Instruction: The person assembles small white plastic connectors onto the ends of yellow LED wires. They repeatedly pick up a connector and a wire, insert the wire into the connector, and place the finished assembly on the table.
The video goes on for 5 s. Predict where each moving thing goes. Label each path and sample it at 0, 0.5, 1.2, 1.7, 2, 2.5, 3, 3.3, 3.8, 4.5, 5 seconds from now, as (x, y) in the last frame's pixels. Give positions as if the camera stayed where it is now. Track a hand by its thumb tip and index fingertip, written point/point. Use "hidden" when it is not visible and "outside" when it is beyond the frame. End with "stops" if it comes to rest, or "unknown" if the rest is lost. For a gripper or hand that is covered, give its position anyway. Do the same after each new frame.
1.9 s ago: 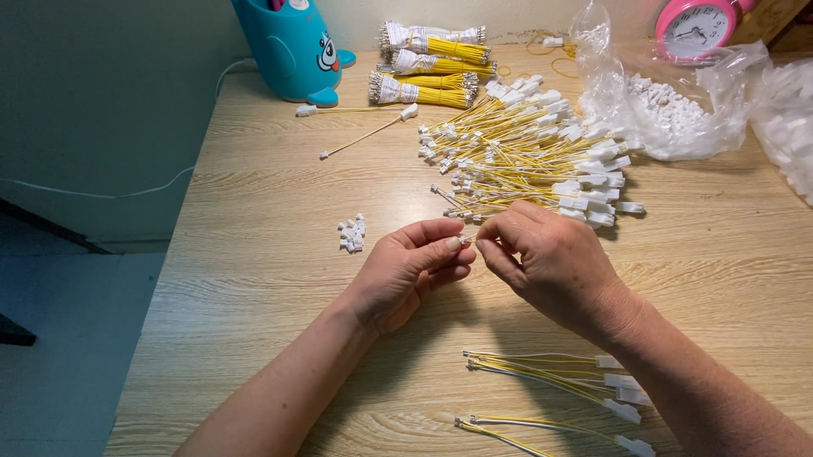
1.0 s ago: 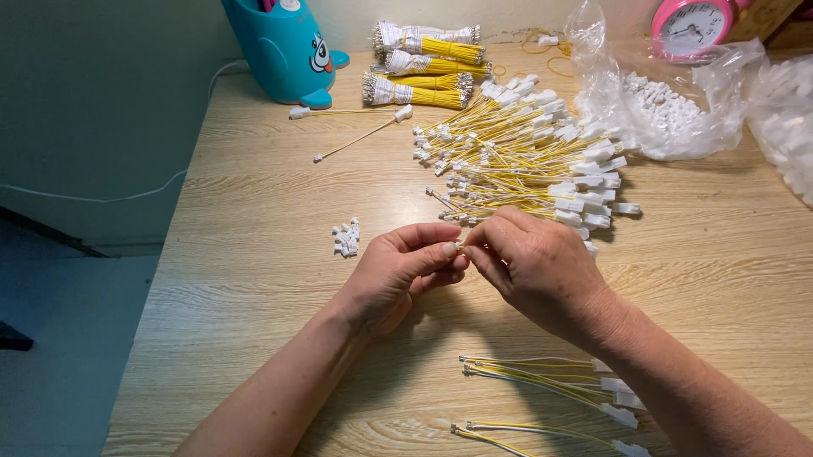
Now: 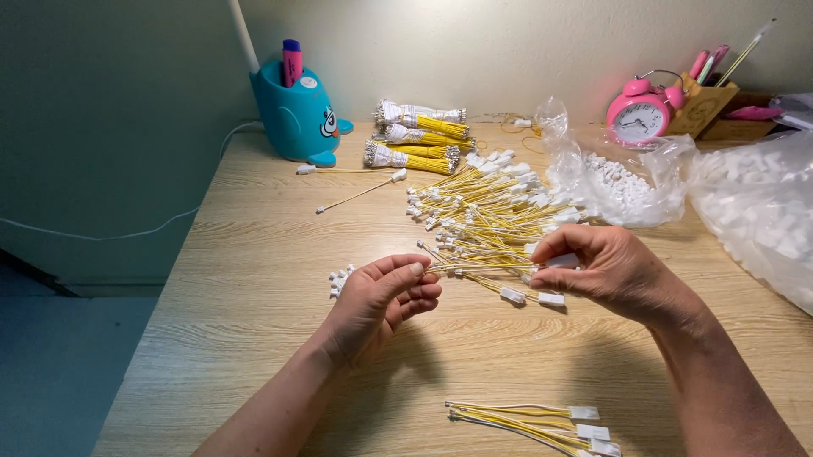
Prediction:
yellow and white wire pair with white plug: (502, 265) (499, 265) (497, 261) (498, 261) (496, 258) (492, 262) (516, 246) hidden hidden hidden hidden
yellow and white wire pair with white plug: (521, 409) (521, 409) (521, 409) (521, 409) (521, 409) (521, 409) (521, 409) (521, 409) (516, 375) (484, 295) (486, 307)
left hand: (421, 268)/(429, 264) (433, 278)/(430, 264) (428, 274)/(434, 266) (427, 275)/(432, 266) (430, 277)/(433, 266) (425, 276)/(419, 258) (435, 285)/(425, 258) (443, 294)/(440, 269) (450, 301)/(457, 281) (436, 295)/(435, 306) (435, 298)/(436, 308)
right hand: (534, 286)/(538, 267) (548, 263)/(541, 253) (557, 250)/(537, 245) (553, 262)/(541, 245) (545, 259)/(532, 227) (543, 263)/(533, 226) (554, 250)/(551, 221) (574, 394)/(564, 378) (584, 391)/(585, 388) (545, 286)/(539, 284) (541, 310)/(535, 309)

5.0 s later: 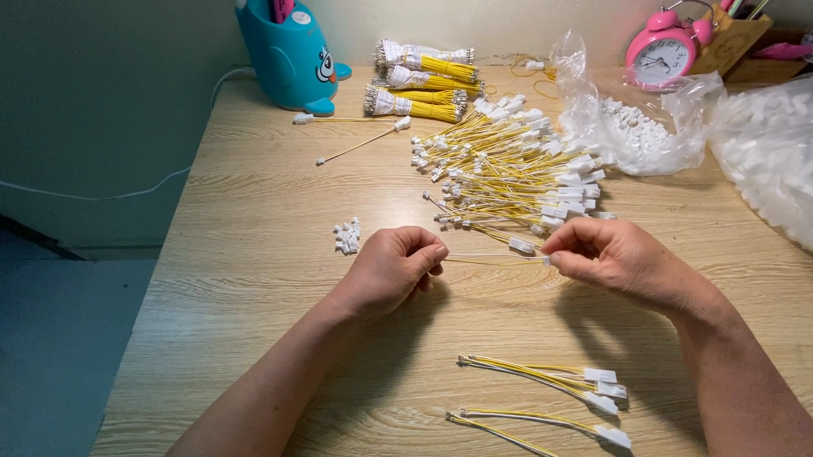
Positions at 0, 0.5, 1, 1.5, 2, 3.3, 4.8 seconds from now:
yellow and white wire pair with white plug: (498, 258) (459, 257) (471, 256) (473, 257) (480, 256) (494, 253) (494, 255)
left hand: (444, 250)/(446, 260) (451, 248)/(455, 252) (349, 217)/(354, 210) (363, 218)/(361, 223) (372, 218)/(370, 219) (444, 238)/(457, 235) (450, 241)/(461, 238)
right hand: (552, 260)/(546, 261) (462, 254)/(458, 252) (476, 253)/(472, 253) (474, 253)/(470, 253) (475, 252)/(470, 253) (477, 243)/(476, 240) (481, 240)/(481, 249)

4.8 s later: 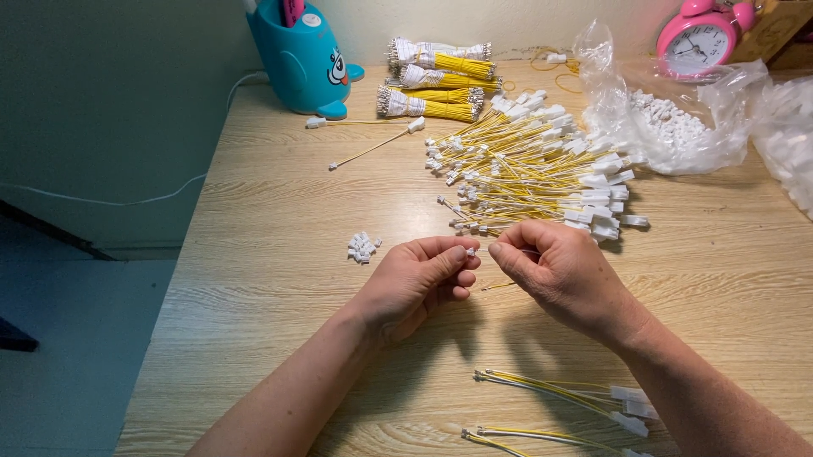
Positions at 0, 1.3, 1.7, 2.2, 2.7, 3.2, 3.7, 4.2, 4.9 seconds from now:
yellow and white wire pair with white plug: (511, 264) (516, 238) (514, 220) (517, 214) (519, 203) (517, 150) (526, 158) (530, 162) (524, 171)
small white plastic connector: (470, 251) (483, 228) (497, 205) hidden hidden hidden hidden hidden (499, 165)
left hand: (464, 248)/(476, 244) (476, 225)/(485, 221) (491, 199)/(494, 196) (506, 202)/(509, 202) (503, 190)/(506, 186) (484, 135)/(490, 140) (508, 157)/(513, 154) (515, 170)/(517, 159) (489, 160)/(496, 155)
right hand: (497, 248)/(497, 258) (500, 228)/(503, 232) (506, 207)/(508, 211) (517, 201)/(511, 212) (519, 196)/(519, 199) (540, 144)/(525, 177) (529, 130)/(547, 170) (526, 128)/(559, 171) (521, 173)/(527, 181)

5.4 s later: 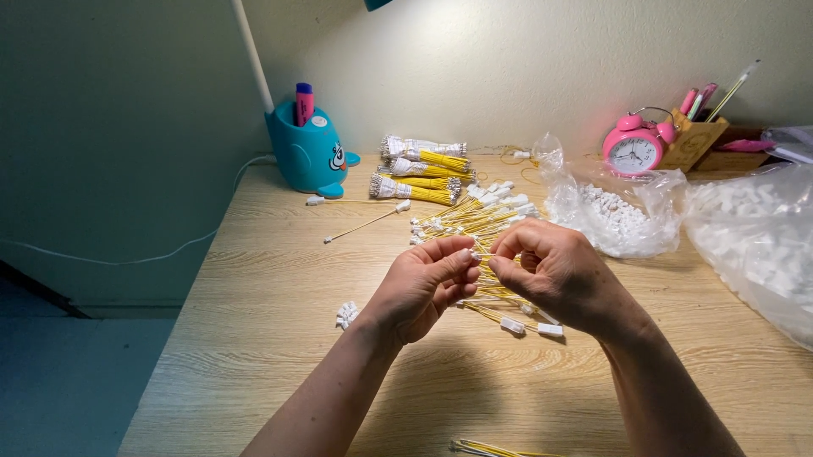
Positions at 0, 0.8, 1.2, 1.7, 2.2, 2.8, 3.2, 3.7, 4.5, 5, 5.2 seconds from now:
yellow and white wire pair with white plug: (492, 258) (491, 256) (494, 261) (495, 262) (495, 259) (488, 253) (486, 255) (482, 249) (488, 250) (498, 229) (501, 228)
small white plastic connector: (475, 255) (476, 254) (478, 260) (480, 262) (481, 258) (476, 251) (475, 253) (473, 244) (476, 247) (457, 237) (450, 233)
left hand: (468, 251)/(472, 243) (469, 252)/(471, 241) (472, 259)/(474, 242) (476, 258)/(473, 238) (474, 254)/(473, 239) (472, 249)/(469, 234) (471, 249)/(470, 231) (467, 244)/(466, 223) (470, 241)/(481, 233) (441, 222)/(447, 212) (429, 216)/(433, 207)
right hand: (490, 263)/(499, 271) (493, 263)/(503, 276) (499, 270)/(510, 280) (500, 269)/(513, 278) (498, 261)/(511, 272) (489, 250)/(498, 260) (486, 250)/(499, 262) (485, 250)/(489, 260) (491, 249)/(492, 260) (516, 248)/(509, 234) (534, 242)/(525, 236)

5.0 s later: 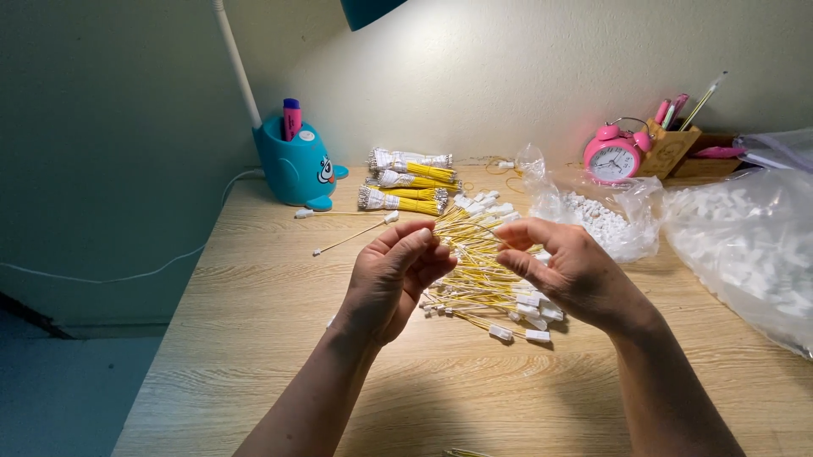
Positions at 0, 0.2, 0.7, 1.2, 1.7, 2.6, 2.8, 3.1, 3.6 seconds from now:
yellow and white wire pair with white plug: outside outside outside outside outside outside outside (522, 453) (522, 376)
small white plastic connector: (444, 246) (437, 242) (421, 234) (424, 233) (419, 241) hidden hidden hidden hidden
left hand: (428, 232)/(433, 222) (416, 226)/(420, 217) (411, 238)/(415, 227) (419, 237)/(422, 219) (415, 242)/(407, 223) (432, 330)/(441, 315) (452, 387)/(462, 375) outside/(481, 440) (450, 443)/(444, 430)
right hand: (501, 255)/(494, 242) (518, 249)/(510, 243) (530, 249)/(523, 242) (532, 245)/(530, 208) (526, 244)/(530, 213) (544, 392)/(540, 386) outside outside/(572, 455) (590, 384)/(588, 379)

